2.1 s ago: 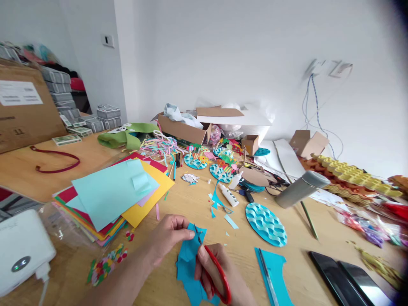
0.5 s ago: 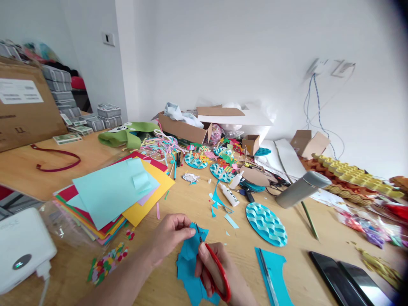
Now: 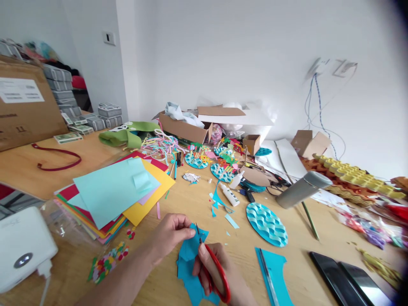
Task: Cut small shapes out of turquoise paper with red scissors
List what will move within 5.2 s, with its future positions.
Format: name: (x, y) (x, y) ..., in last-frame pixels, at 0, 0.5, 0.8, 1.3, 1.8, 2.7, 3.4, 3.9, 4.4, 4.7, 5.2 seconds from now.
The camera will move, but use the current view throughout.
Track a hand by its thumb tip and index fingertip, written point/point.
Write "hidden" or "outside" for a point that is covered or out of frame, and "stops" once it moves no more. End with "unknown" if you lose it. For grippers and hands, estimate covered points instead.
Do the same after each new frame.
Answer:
small turquoise paper piece: (196, 235) (196, 236) (196, 236) (196, 236) (195, 237) (194, 237) (197, 232) (192, 217) (191, 215) (189, 215) (189, 213)
left hand: (199, 231)/(192, 237) (199, 230)/(191, 236) (199, 230)/(190, 236) (199, 232)/(188, 238) (198, 234)/(190, 238) (197, 235)/(191, 239) (200, 244)/(200, 245) (192, 220)/(192, 221) (200, 226)/(195, 225) (198, 224)/(193, 223) (195, 220)/(190, 217)
right hand: (199, 242)/(194, 277) (198, 244)/(196, 279) (198, 243)/(195, 278) (199, 243)/(195, 278) (198, 244)/(195, 281) (198, 244)/(199, 283) (202, 238)/(199, 274) (203, 238)/(196, 274) (198, 237)/(192, 272) (197, 238)/(190, 275) (200, 239)/(188, 277)

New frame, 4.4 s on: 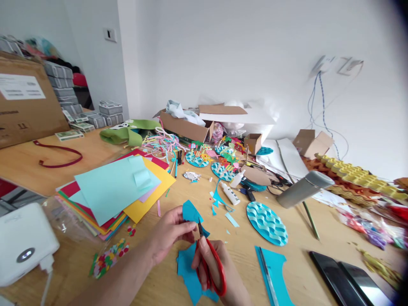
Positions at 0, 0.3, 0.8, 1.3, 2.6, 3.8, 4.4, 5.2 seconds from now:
left hand: (200, 225)/(196, 223) (198, 223)/(193, 221) (195, 218)/(191, 215) (197, 223)/(193, 218) (197, 225)/(192, 217) stops

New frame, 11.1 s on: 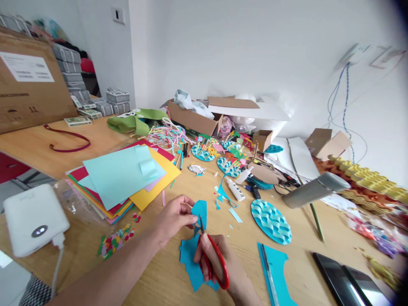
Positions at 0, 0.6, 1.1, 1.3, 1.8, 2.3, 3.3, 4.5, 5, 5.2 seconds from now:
small turquoise paper piece: (200, 212) (202, 214) (202, 215) (201, 216) (197, 211) (199, 218) (197, 220) stops
left hand: (200, 218)/(197, 208) (200, 221)/(197, 210) (202, 215)/(196, 207) (200, 211)/(195, 205) (197, 207)/(192, 201) (204, 219)/(198, 214) (204, 224)/(198, 227) (203, 225)/(195, 231) stops
right hand: (201, 233)/(195, 262) (199, 234)/(194, 261) (199, 233)/(196, 262) (198, 234)/(195, 264) (198, 232)/(196, 264) (212, 227)/(199, 264) (205, 235)/(198, 267) (205, 237)/(203, 274) (206, 235)/(202, 269) (206, 235)/(201, 268)

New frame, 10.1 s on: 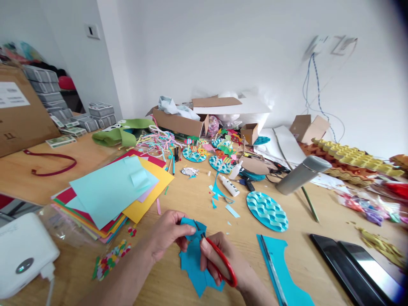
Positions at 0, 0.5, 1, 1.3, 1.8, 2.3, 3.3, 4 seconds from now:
left hand: (197, 230)/(191, 233) (197, 222)/(193, 226) (198, 222)/(195, 225) (196, 217)/(192, 218) (202, 225)/(198, 227) (199, 222)/(194, 226) (201, 224)/(194, 229) (201, 224)/(194, 230)
right hand: (200, 238)/(203, 275) (200, 236)/(204, 273) (201, 235)/(201, 271) (202, 234)/(198, 268) (204, 231)/(200, 266) (204, 234)/(197, 265) (202, 234)/(200, 270) (202, 233)/(198, 270)

